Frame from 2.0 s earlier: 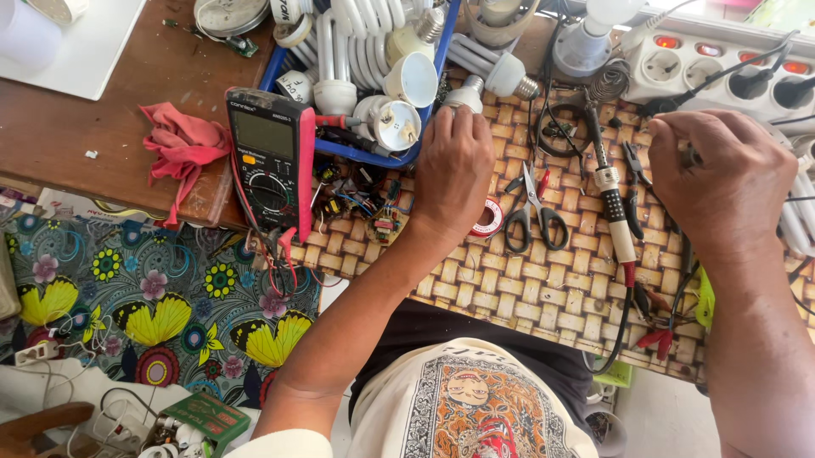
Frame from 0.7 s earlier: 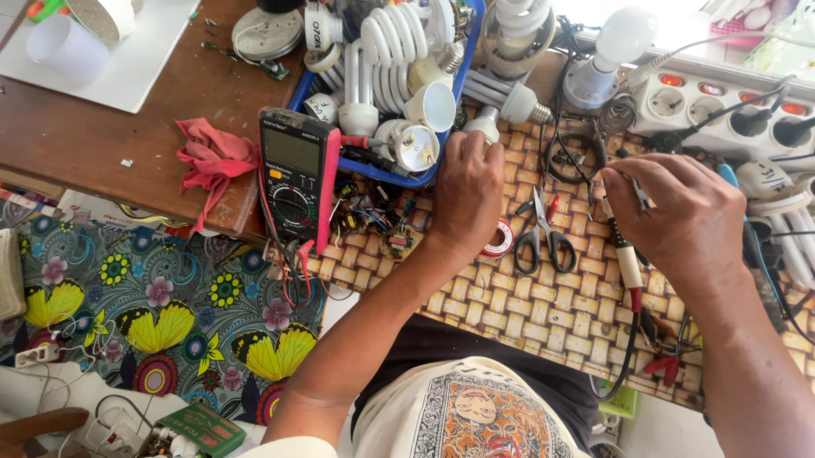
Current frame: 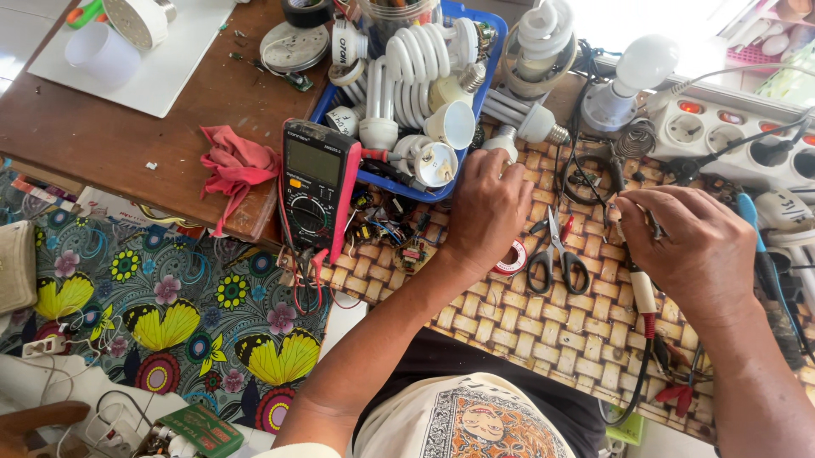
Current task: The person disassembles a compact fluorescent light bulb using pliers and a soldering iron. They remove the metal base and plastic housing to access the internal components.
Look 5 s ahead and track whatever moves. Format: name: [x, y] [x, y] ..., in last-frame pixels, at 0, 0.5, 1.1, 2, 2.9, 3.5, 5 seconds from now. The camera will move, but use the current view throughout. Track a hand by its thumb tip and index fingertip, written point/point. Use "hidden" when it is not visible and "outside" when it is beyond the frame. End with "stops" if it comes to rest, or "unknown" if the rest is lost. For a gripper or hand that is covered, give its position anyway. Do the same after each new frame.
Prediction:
white spiral fluorescent bulb: [495, 160] [485, 162] [488, 162] [507, 162] [510, 166] [504, 169] [512, 170]
left hand: [532, 182]/[520, 174] [502, 181]/[511, 162] [515, 178]/[513, 160] [519, 186]/[523, 171] [503, 187]/[513, 167] [505, 189]/[506, 173] [509, 202]/[509, 183]
right hand: [620, 196]/[630, 201] [612, 197]/[619, 201] [613, 198]/[619, 203] [621, 197]/[626, 204] [628, 199]/[634, 206] [620, 204]/[629, 210] [541, 279]/[542, 265]

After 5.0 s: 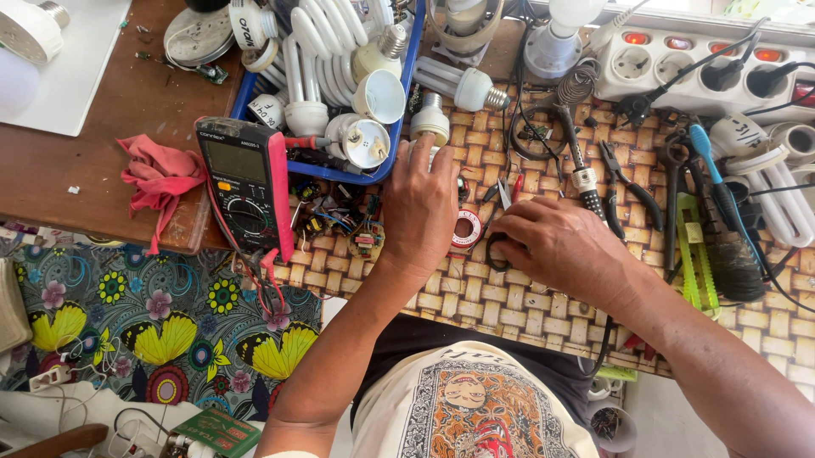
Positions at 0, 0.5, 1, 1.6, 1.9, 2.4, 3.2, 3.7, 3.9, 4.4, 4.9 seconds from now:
white U-tube fluorescent bulb: [460, 87] [460, 87] [460, 87] [460, 87] [460, 87] [457, 75] [514, 121] [533, 145] [551, 157] [543, 152] [520, 134]
left hand: [455, 170]/[450, 150] [460, 165]/[445, 141] [464, 164]/[446, 147] [478, 135]/[475, 118] [486, 111]/[498, 91] [485, 89]/[497, 70] [468, 101]/[467, 86] [492, 133]/[499, 121] [523, 164]/[532, 145] [536, 181]/[542, 146] [541, 170]/[525, 130]
right hand: [494, 245]/[494, 231] [496, 238]/[496, 227] [497, 237]/[497, 225] [500, 232]/[501, 226] [506, 225]/[509, 220] [512, 220]/[517, 215] [554, 172]/[582, 127] [578, 162]/[600, 114] [596, 153]/[613, 102] [587, 148]/[586, 117] [535, 183]/[563, 135]

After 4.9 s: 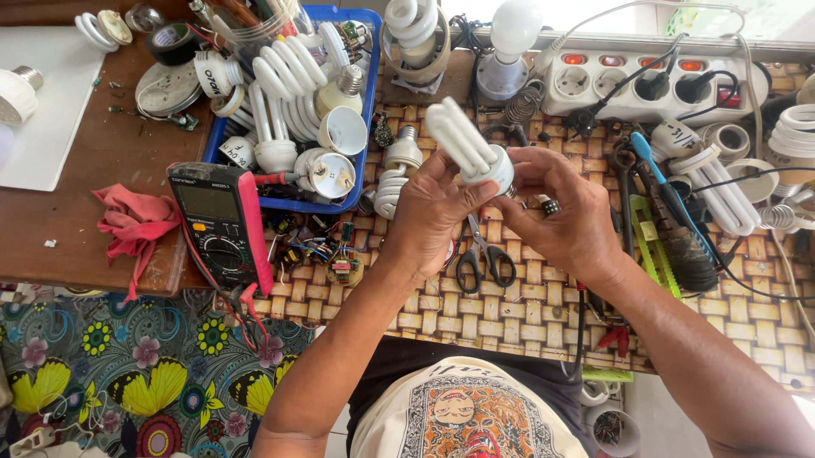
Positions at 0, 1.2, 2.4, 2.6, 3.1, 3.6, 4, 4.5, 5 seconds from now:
white U-tube fluorescent bulb: [476, 155] [490, 223] [479, 214] [470, 202] [506, 209] [525, 190] [505, 199] [476, 207] [492, 211]
dark metal ring-headed crimping tool: [629, 195] [629, 195] [629, 195] [629, 195] [632, 196] [630, 183] [617, 175] [600, 183] [609, 168]
left hand: [500, 187]/[483, 151] [492, 195]/[510, 180] [493, 195]/[502, 182] [488, 184]/[488, 164] [530, 198]/[528, 172] [553, 209]/[541, 163] [538, 198]/[531, 175] [508, 204]/[506, 181] [525, 209]/[519, 181]
right hand: [497, 199]/[516, 153] [528, 187]/[519, 160] [629, 114]/[623, 107] [674, 102]/[672, 93] [623, 179]/[641, 197] [616, 186]/[636, 211] [608, 172]/[621, 181] [591, 183]/[607, 188] [602, 165]/[613, 168]

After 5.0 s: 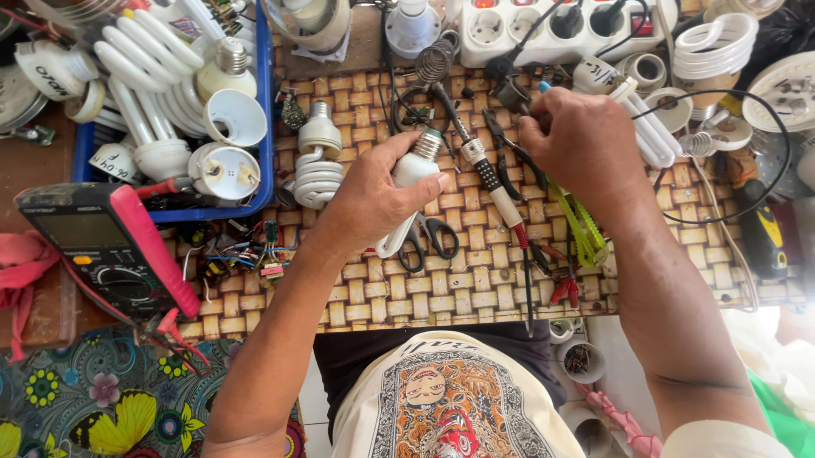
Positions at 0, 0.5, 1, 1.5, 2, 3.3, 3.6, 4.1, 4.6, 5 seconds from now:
white U-tube fluorescent bulb: [409, 187] [424, 187] [442, 182] [441, 191] [432, 193] [428, 194] [428, 193] [424, 187] [427, 185] [433, 184]
dark metal ring-headed crimping tool: [531, 118] [523, 133] [522, 137] [513, 133] [535, 117] [553, 106] stops
lime green utility knife: [579, 223] [579, 223] [579, 223] [579, 223] [579, 223] [564, 212] [554, 173] [434, 144] [405, 144] [428, 145]
left hand: [448, 178]/[440, 147] [454, 183]/[445, 146] [475, 180]/[464, 140] [472, 192]/[460, 147] [466, 193]/[454, 152] [459, 181]/[464, 163] [463, 182]/[471, 168] [459, 171]/[465, 158] [467, 187]/[459, 162] [462, 196]/[455, 150]
right hand: [524, 116]/[536, 117] [497, 143]/[502, 129] [540, 154]/[542, 143] [500, 168]/[507, 138] [531, 147]/[540, 140] [529, 171]/[541, 146] [530, 152]/[542, 149] [473, 159]/[457, 130] [486, 169]/[453, 139] [483, 189]/[453, 145]

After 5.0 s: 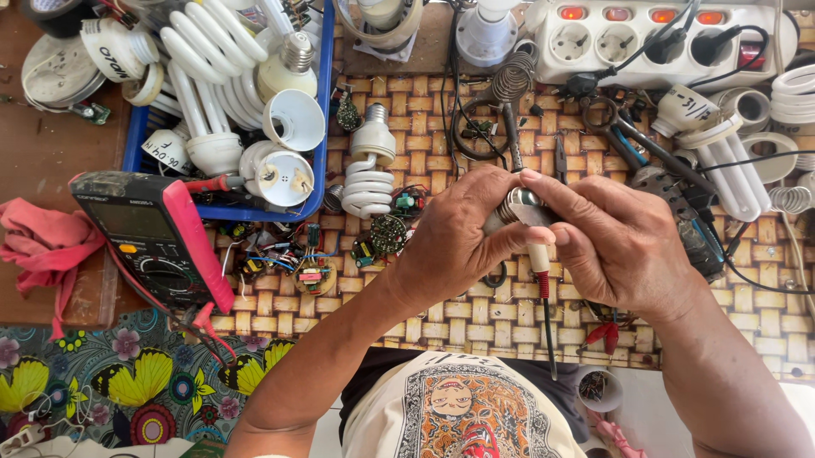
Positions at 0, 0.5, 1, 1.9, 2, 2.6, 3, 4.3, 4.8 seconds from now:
lime green utility knife: [569, 232] [569, 230] [569, 239] [572, 224] [571, 223] [566, 225] [567, 225] [535, 231] [537, 232]
left hand: [540, 240]/[530, 181] [540, 239]/[526, 183] [550, 249]/[524, 191] [536, 227]/[533, 181] [539, 229]/[531, 180] [531, 225]/[528, 180] [530, 223]/[523, 180] [530, 229]/[506, 187] [533, 229]/[512, 191]
right hand: [560, 232]/[531, 177] [557, 229]/[529, 181] [564, 239]/[531, 189] [567, 226]/[537, 174] [564, 227]/[536, 173] [560, 226]/[532, 176] [557, 228]/[532, 173] [525, 229]/[517, 180] [533, 230]/[518, 183]

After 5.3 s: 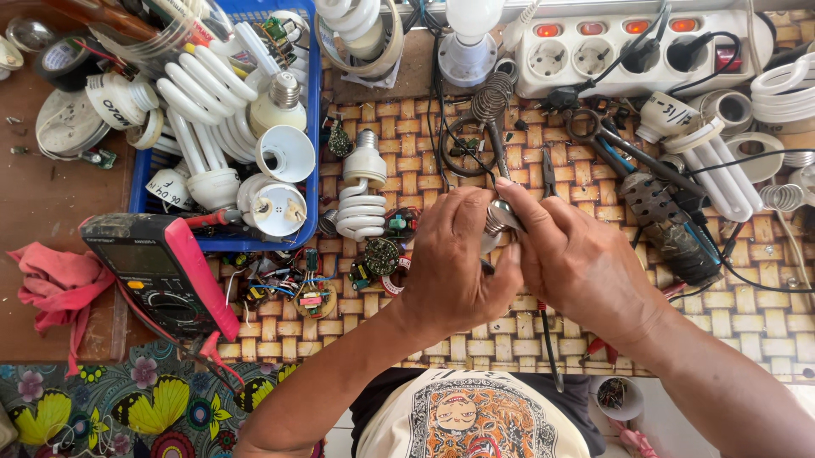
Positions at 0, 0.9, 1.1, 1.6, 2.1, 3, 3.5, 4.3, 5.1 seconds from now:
white U-tube fluorescent bulb: [492, 226] [488, 233] [487, 232] [487, 228] [488, 231] [479, 224] [477, 223] [474, 227] [477, 238]
left hand: [510, 247]/[496, 196] [515, 233]/[499, 196] [514, 230]/[495, 195] [510, 223]/[491, 192] [505, 232]/[486, 195] [514, 227]/[503, 187] [523, 234]/[506, 197] [527, 247]/[499, 203] [532, 248]/[500, 218]
right hand: [520, 236]/[505, 185] [523, 235]/[506, 189] [525, 236]/[504, 189] [522, 241]/[503, 185] [507, 245]/[499, 191] [529, 232]/[510, 172] [525, 229]/[510, 189] [521, 242]/[504, 195] [523, 244]/[508, 205]

